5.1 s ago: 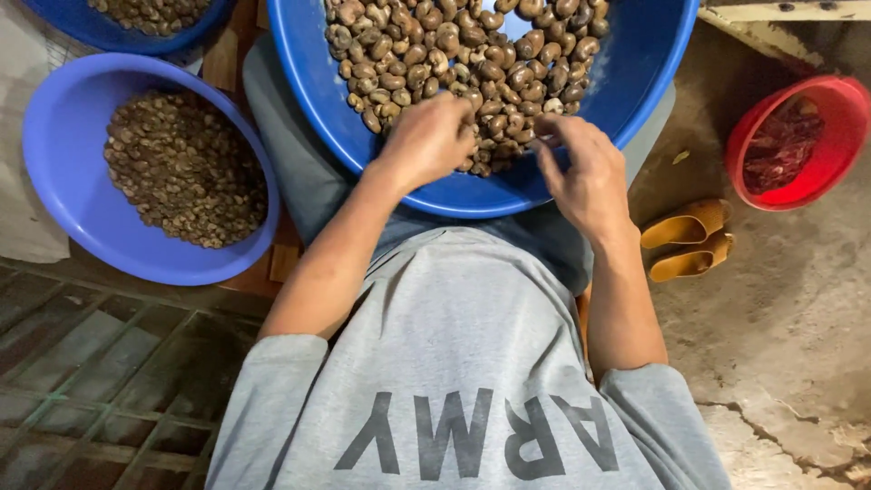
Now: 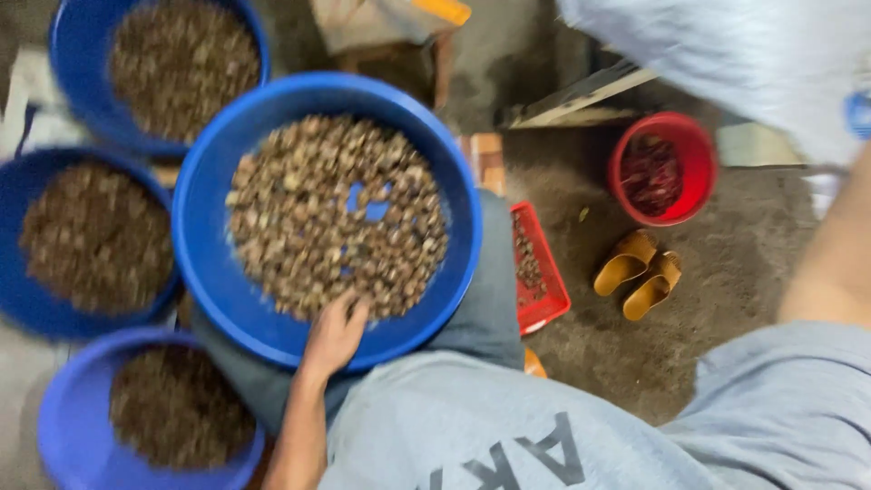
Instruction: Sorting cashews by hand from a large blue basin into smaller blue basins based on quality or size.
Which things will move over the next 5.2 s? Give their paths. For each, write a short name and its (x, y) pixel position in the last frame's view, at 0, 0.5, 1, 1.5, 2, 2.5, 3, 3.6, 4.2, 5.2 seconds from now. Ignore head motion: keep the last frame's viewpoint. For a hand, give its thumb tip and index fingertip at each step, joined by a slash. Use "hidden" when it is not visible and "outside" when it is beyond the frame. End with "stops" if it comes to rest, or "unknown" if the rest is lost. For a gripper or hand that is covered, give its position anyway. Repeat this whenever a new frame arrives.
left hand: (363, 302)/(360, 295) (350, 290)/(358, 281) (351, 280)/(358, 276) (350, 275)/(357, 270) (333, 243)/(325, 236) (336, 231)/(318, 209) (317, 232)/(312, 213) (338, 251)/(344, 238) (340, 235)/(347, 230) (358, 252)/(362, 255)

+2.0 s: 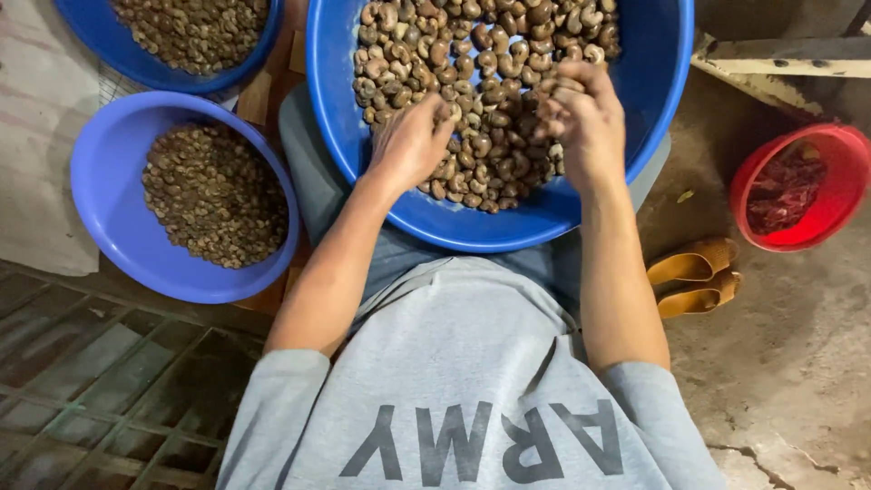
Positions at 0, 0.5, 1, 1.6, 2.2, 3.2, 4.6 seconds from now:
left hand: (448, 125)/(440, 112) (448, 112)/(442, 76) (429, 102)/(435, 77) (442, 136)/(454, 125) (454, 119)/(464, 118) (459, 149)/(461, 153) (482, 168)/(492, 152)
right hand: (561, 88)/(560, 67) (486, 130)/(492, 124) (488, 130)/(501, 121) (565, 110)/(552, 115) (517, 139)/(524, 127) (544, 134)/(543, 121) (570, 114)/(563, 98)

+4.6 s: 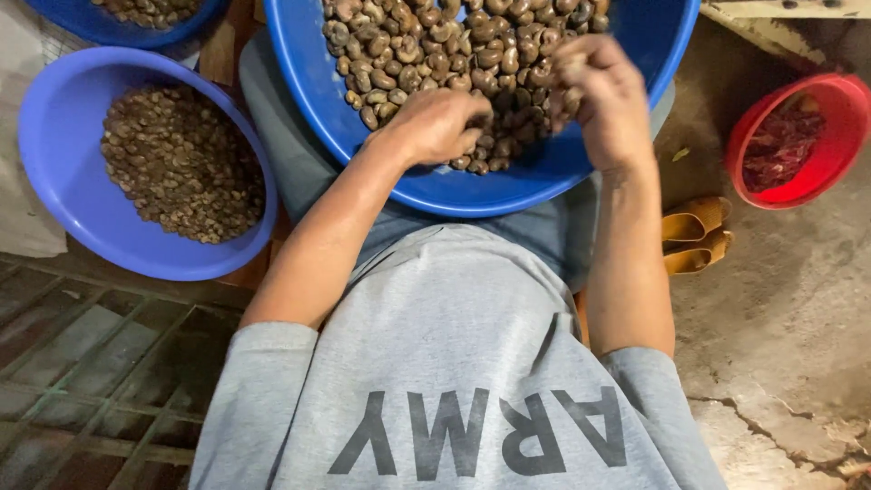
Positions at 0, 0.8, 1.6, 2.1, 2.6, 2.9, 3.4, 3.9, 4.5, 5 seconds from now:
handful of cashews: (566, 101) hidden hidden hidden hidden (564, 124) hidden hidden hidden (640, 97)
left hand: (473, 136)/(484, 119) (492, 59)/(495, 86) (441, 141)/(465, 128) (439, 140)/(434, 129) (464, 143)/(453, 132) (459, 138)/(458, 135) (489, 123)/(484, 124) (455, 141)/(449, 153) (459, 156)/(450, 157) (501, 73)/(525, 105)
right hand: (569, 73)/(562, 55) (497, 145)/(495, 130) (514, 122)/(513, 107) (484, 157)/(499, 144) (506, 133)/(504, 126) (536, 96)/(539, 96) (491, 146)/(506, 144) (491, 150)/(503, 141) (536, 112)/(539, 96) (689, 47)/(643, 68)

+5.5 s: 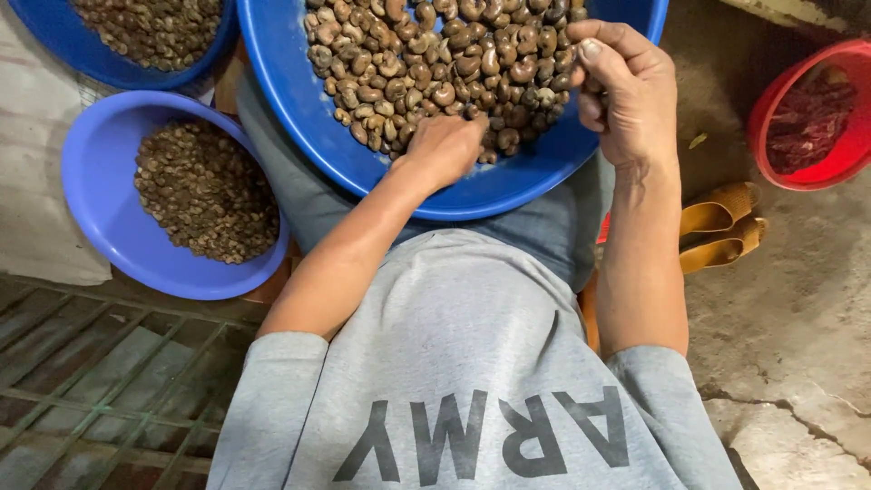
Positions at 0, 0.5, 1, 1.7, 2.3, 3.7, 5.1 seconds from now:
handful of cashews: (595, 90) hidden hidden (475, 126) (697, 139) hidden hidden
left hand: (468, 146)/(475, 126) (481, 159)/(475, 137) (419, 95)/(437, 105) (493, 113)/(495, 93) (511, 137)/(525, 119) (543, 125)/(539, 128) (466, 101)/(485, 86)
right hand: (589, 43)/(580, 27) (545, 99)/(537, 76) (542, 95)/(549, 82) (503, 80)/(469, 99) (736, 108)/(712, 112) (666, 130)/(670, 122) (530, 92)/(532, 87)

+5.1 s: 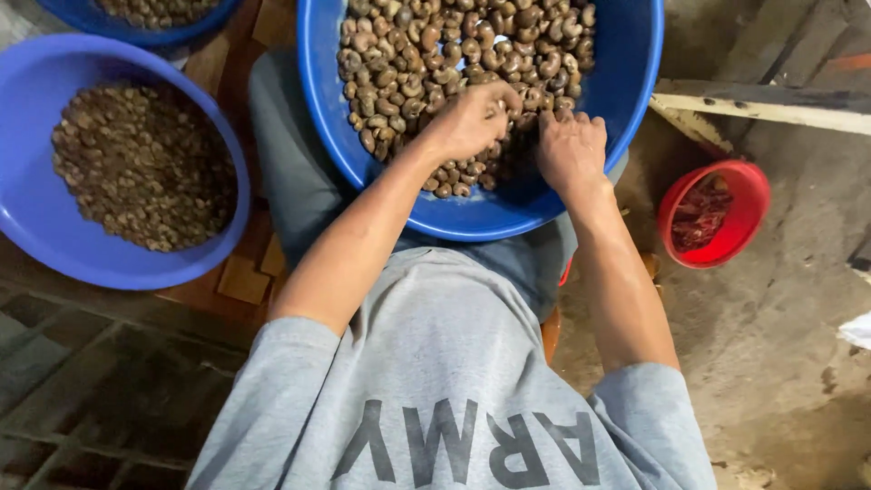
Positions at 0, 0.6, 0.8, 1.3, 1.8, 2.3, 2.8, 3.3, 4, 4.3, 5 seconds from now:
handful of cashews: hidden (645, 101) (652, 110) (653, 113) (665, 111) (673, 131) hidden hidden (645, 110) (619, 131) (616, 127)
left hand: (501, 123)/(521, 115) (523, 139)/(535, 136) (532, 129)/(518, 157) (511, 161)/(524, 151) (536, 157)/(532, 151) (530, 111)/(548, 115) (498, 103)/(507, 107) (507, 112)/(506, 108) (520, 128)/(506, 117) (510, 131)/(511, 118) (506, 107)/(505, 104)
right hand: (551, 132)/(553, 129) (637, 104)/(641, 90) (656, 113)/(655, 99) (673, 109)/(670, 94) (682, 108)/(681, 94) (712, 113)/(684, 113) (568, 123)/(575, 120) (563, 100)/(569, 101) (680, 89)/(651, 79) (639, 86)/(628, 95) (518, 120)/(526, 108)

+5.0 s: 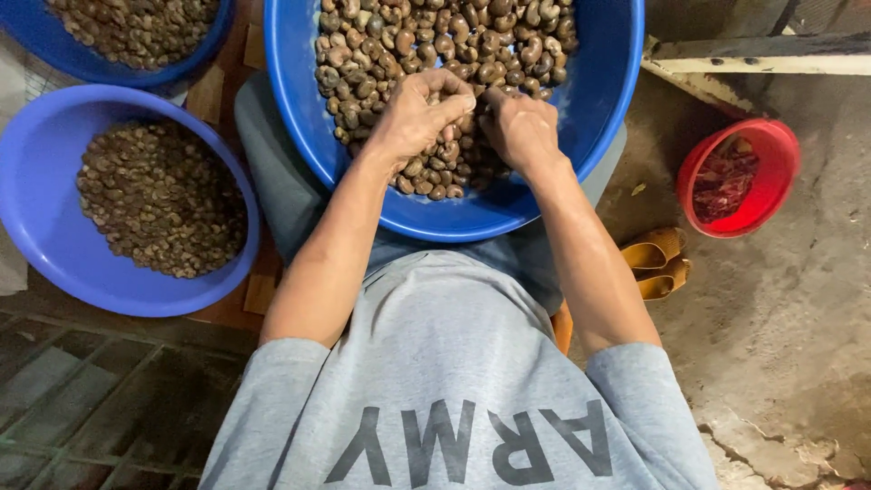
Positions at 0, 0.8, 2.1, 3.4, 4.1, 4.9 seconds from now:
handful of cashews: (581, 112) (576, 108) (573, 116) (506, 168) (650, 205) hidden
left hand: (471, 107)/(470, 104) (471, 136)/(469, 128) (447, 162)/(459, 146) (527, 159)/(525, 143) (494, 93)/(506, 78) (475, 107)/(482, 97)
right hand: (492, 117)/(498, 104) (585, 59)/(572, 84) (590, 80)/(572, 96) (525, 105)/(491, 133) (687, 186)/(658, 181) (609, 210)/(616, 200)

